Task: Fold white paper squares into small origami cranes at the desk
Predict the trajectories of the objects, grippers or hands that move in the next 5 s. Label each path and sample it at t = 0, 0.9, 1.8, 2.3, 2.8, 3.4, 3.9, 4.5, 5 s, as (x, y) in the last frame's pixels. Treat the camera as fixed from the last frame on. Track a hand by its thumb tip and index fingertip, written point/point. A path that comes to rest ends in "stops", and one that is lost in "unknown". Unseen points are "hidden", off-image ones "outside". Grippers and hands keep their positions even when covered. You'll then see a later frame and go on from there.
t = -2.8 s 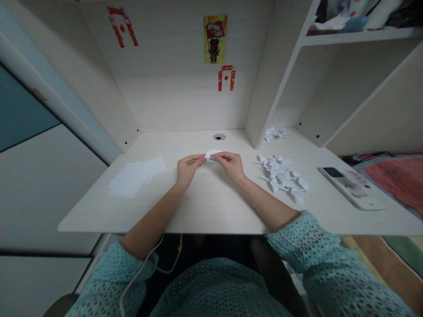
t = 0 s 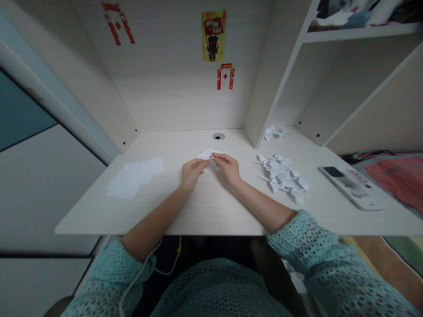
left hand: (209, 161)/(208, 161) (203, 156)/(208, 160) (202, 157)/(208, 162) (201, 156)/(204, 159) (201, 157)/(203, 159) (202, 158)/(203, 159) (203, 158)/(204, 159) (208, 161)/(209, 163) (202, 158)/(204, 162)

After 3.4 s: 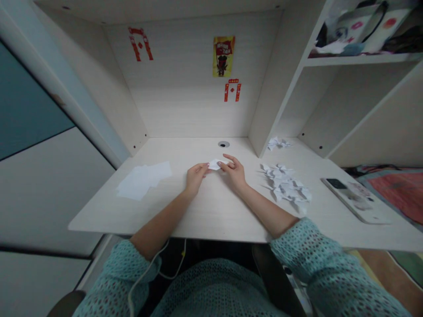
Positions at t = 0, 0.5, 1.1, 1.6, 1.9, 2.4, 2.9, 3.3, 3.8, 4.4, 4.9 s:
right hand: (220, 163)/(223, 156) (219, 165)/(218, 160) (220, 165)/(224, 164) (217, 171)/(214, 163) (217, 168)/(214, 163) (217, 168)/(214, 162) (217, 169)/(216, 163) stops

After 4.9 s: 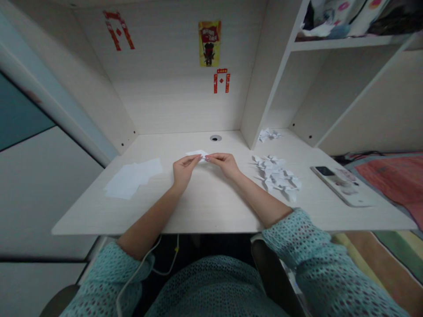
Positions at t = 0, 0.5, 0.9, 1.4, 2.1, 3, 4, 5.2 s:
left hand: (201, 158)/(200, 156) (200, 158)/(199, 155) (199, 156)/(198, 154) (200, 157)/(198, 155) (201, 158)/(191, 151) (194, 156)/(185, 145) (199, 161)/(200, 157) (199, 158)/(198, 157)

